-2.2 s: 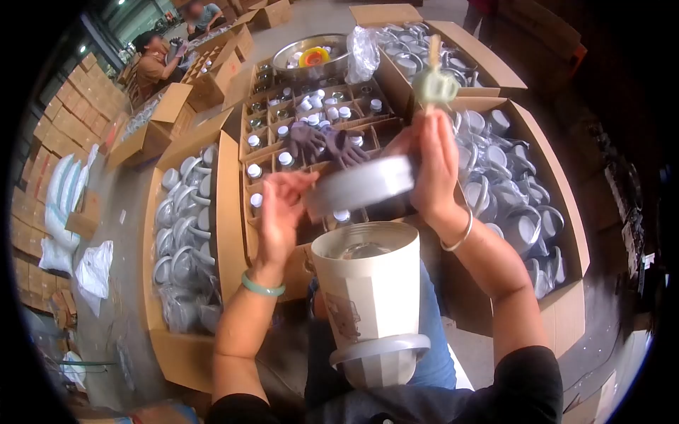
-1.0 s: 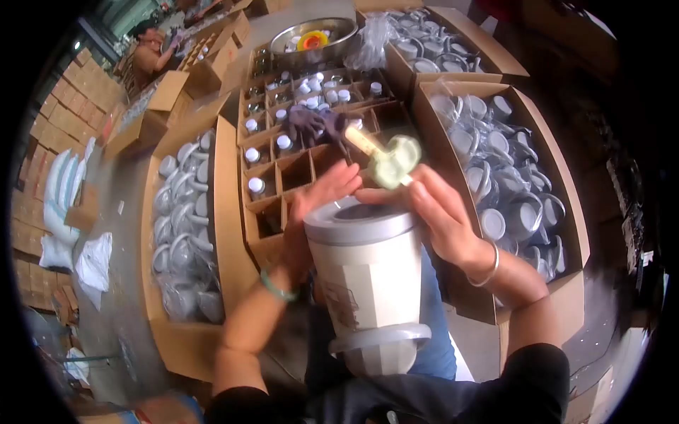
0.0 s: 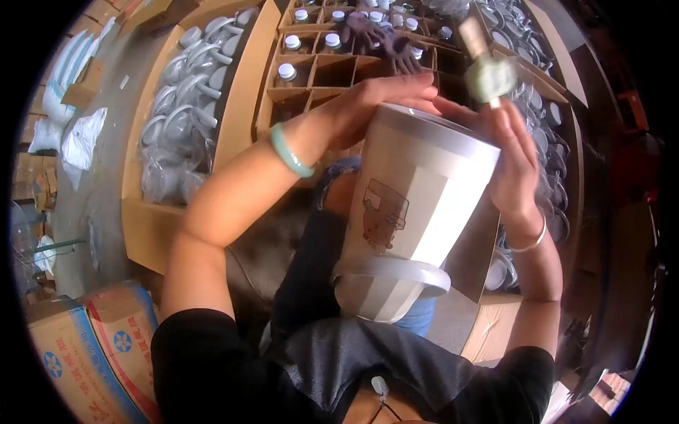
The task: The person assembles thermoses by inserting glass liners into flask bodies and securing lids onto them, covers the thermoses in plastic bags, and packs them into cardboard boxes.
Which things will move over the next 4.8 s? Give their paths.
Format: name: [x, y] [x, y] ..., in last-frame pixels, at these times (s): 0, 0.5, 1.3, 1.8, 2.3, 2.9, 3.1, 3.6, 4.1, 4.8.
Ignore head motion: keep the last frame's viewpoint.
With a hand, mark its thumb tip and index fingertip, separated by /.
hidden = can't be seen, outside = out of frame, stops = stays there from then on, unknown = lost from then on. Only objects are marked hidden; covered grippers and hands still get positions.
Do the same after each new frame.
white thermos with gray handle: [414, 217] [399, 216] [388, 220] [381, 205] [379, 208] [379, 195] [377, 209] [376, 206] [363, 203] [360, 202]
round gray base lid: [439, 127] [424, 134] [409, 133] [413, 127] [414, 129] [419, 131] [415, 128] [418, 126] [405, 124] [403, 122]
green popsicle on a stick: [489, 76] [542, 82] [566, 193] [560, 394] [579, 375] [602, 265] [591, 160] [575, 180] [576, 194] [556, 149]
left hand: [419, 62]/[437, 89] [437, 127]/[435, 123] [447, 135]/[457, 132] [459, 129]/[401, 109] [468, 126]/[415, 121] [449, 126]/[467, 131] [432, 117]/[458, 120] [435, 125]/[460, 119] [457, 132]/[411, 115] [432, 125]/[441, 129]
right hand: [505, 109]/[477, 116] [550, 116]/[509, 98] [581, 212]/[605, 199] [572, 344]/[619, 355] [585, 323]/[628, 347] [603, 271]/[624, 253] [605, 197]/[605, 178] [586, 208]/[585, 200] [585, 220]/[584, 212] [554, 171]/[545, 164]

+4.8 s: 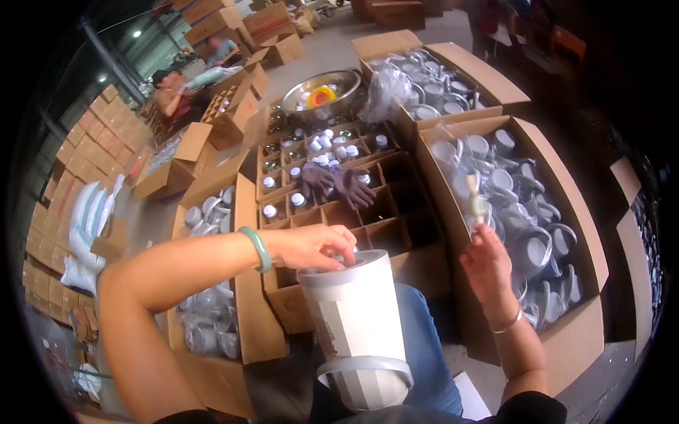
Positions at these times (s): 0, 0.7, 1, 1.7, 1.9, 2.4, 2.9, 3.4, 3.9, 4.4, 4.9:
white thermos with gray handle: [358, 329] [358, 329] [358, 329] [358, 329] [358, 329] [358, 329] [358, 329] [358, 329] [373, 321] [375, 295] [368, 300]
round gray base lid: [344, 266] [335, 255] [335, 255] [335, 255] [335, 255] [335, 255] [335, 255] [335, 255] [346, 254] [315, 216] [303, 240]
green popsicle on a stick: [477, 205] [378, 105] [367, 108] [376, 98] [356, 134] [390, 116] [304, 143] [366, 165] [406, 317] [397, 364] [338, 320]
clear plastic bag: [384, 94] [384, 94] [374, 84] [374, 85] [355, 109] [316, 139] [299, 163] [309, 204] [312, 279] [298, 312] [283, 327]
left hand: [340, 274]/[351, 271] [322, 212]/[332, 213] [343, 225]/[333, 205] [344, 221]/[334, 202] [337, 216]/[327, 202] [289, 143]/[277, 126] [325, 209]/[303, 157] [279, 219]/[279, 206] [288, 343]/[290, 339] [317, 409]/[280, 377] [320, 393]/[293, 378]
right hand: [486, 226]/[475, 226] [384, 108]/[384, 106] [376, 111]/[377, 107] [385, 99]/[386, 99] [366, 135]/[364, 135] [397, 133]/[390, 130] [324, 156]/[313, 158] [379, 188]/[365, 189] [402, 309]/[399, 317] [400, 369]/[393, 368] [355, 333]/[342, 334]

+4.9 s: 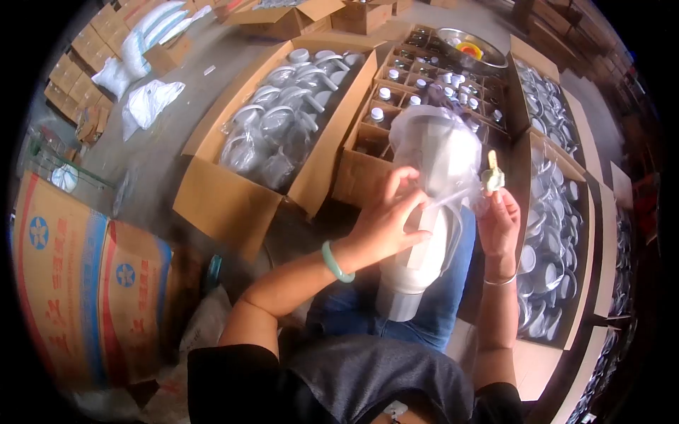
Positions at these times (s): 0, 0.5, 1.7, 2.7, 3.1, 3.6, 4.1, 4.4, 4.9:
white thermos with gray handle: [426, 212] [406, 205] [441, 119] [426, 155] [446, 181] [455, 190] [448, 191] [446, 194] [437, 187]
green popsicle on a stick: [493, 178] [482, 214] hidden outside [556, 69] [565, 82] [553, 75] [555, 74] [520, 55]
clear plastic bag: [435, 159] [440, 163] [494, 185] [414, 126] [431, 154] [441, 163] [432, 163] [431, 166] [411, 154]
bagged white thermos: [240, 152] [240, 152] [240, 152] [240, 152] [245, 153] [239, 142] [246, 158] [237, 143] [233, 131]
left hand: [425, 237]/[425, 204] [377, 311]/[394, 302] [524, 45]/[513, 36] outside [242, 150]/[230, 139] [291, 125]/[284, 149] [241, 156]/[243, 148] [221, 145]/[228, 138] [224, 105]/[223, 100]
right hand: [498, 195]/[487, 191] [489, 226]/[480, 226] [641, 168]/[638, 144] [513, 7]/outside [544, 106]/[556, 84] [543, 114]/[559, 97] [530, 111]/[550, 94] [534, 112]/[555, 94] [501, 102]/[518, 75]

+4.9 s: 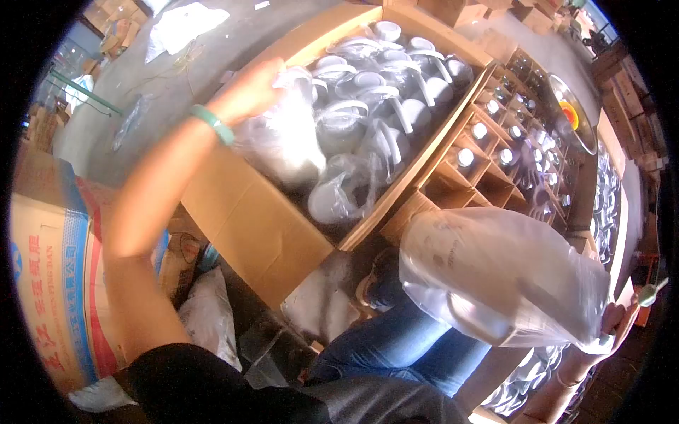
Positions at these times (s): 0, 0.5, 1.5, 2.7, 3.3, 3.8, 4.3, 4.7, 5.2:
white thermos with gray handle: [493, 278] [482, 227] [259, 99] [236, 104] [248, 113] [237, 105] [258, 95] [247, 106] [254, 122]
green popsicle on a stick: [647, 295] hidden [143, 24] [331, 27] [436, 216] [458, 233] [464, 230] [479, 221] [485, 244]
clear plastic bag: [506, 280] [499, 217] [227, 87] [230, 99] [253, 108] [235, 94] [261, 80] [244, 93] [255, 112]
bagged white thermos: [284, 138] [283, 163] [289, 173] [297, 171] stops
left hand: [280, 89]/[280, 80] [312, 163]/[304, 156] [317, 169]/[312, 161] [181, 88]/[180, 92] [217, 92]/[205, 83] [199, 73]/[191, 81] [261, 56]/[227, 44] [227, 61]/[210, 46] [235, 95]/[214, 87]

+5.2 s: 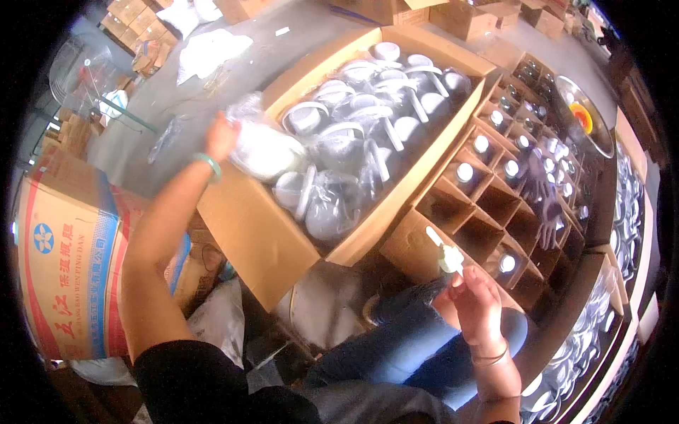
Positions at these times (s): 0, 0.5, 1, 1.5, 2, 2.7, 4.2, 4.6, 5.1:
green popsicle on a stick: [450, 258] [459, 275] [417, 324] [474, 408] hidden hidden hidden hidden hidden
clear plastic bag: [259, 138] [285, 143] stops
white thermos with gray handle: [304, 120] [304, 120] [304, 120] [298, 130] [256, 54] [489, 370] [483, 360] [483, 363] [491, 369]
round gray base lid: hidden hidden hidden hidden hidden hidden [552, 339] [554, 344] [566, 316]
left hand: [238, 125]/[221, 117] [305, 191]/[297, 170] [299, 97]/[290, 90] [284, 113]/[284, 109] outside [510, 309]/[514, 293] outside/[559, 381] [532, 423]/[574, 367] [534, 414]/[572, 368]
right hand: [474, 267]/[457, 278] [479, 282]/[469, 288] [481, 267]/[473, 288] [487, 396]/[482, 400] [366, 305]/[427, 241] outside [580, 344]/[572, 310] [576, 340]/[562, 304] [574, 363]/[554, 342]

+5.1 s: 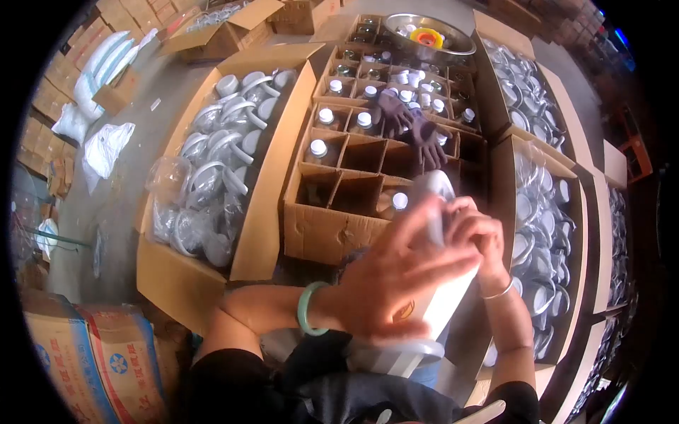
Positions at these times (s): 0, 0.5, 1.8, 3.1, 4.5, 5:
green popsicle on a stick: [485, 412] [485, 412] [485, 412] outside hidden hidden
white thermos with gray handle: [424, 302] [414, 291] [391, 303] [385, 301] [357, 306] [359, 298]
round gray base lid: [433, 207] [430, 165] [456, 182] stops
silvery glass liner: [317, 152] [317, 152] [444, 177] hidden hidden hidden
left hand: [427, 330]/[466, 254] [358, 112]/[360, 109] [407, 190]/[426, 157] [398, 227]/[416, 223] [325, 342]/[335, 282] [321, 348]/[328, 289]
right hand: [484, 247]/[447, 240] [447, 150]/[438, 150] [513, 251]/[492, 175] unknown

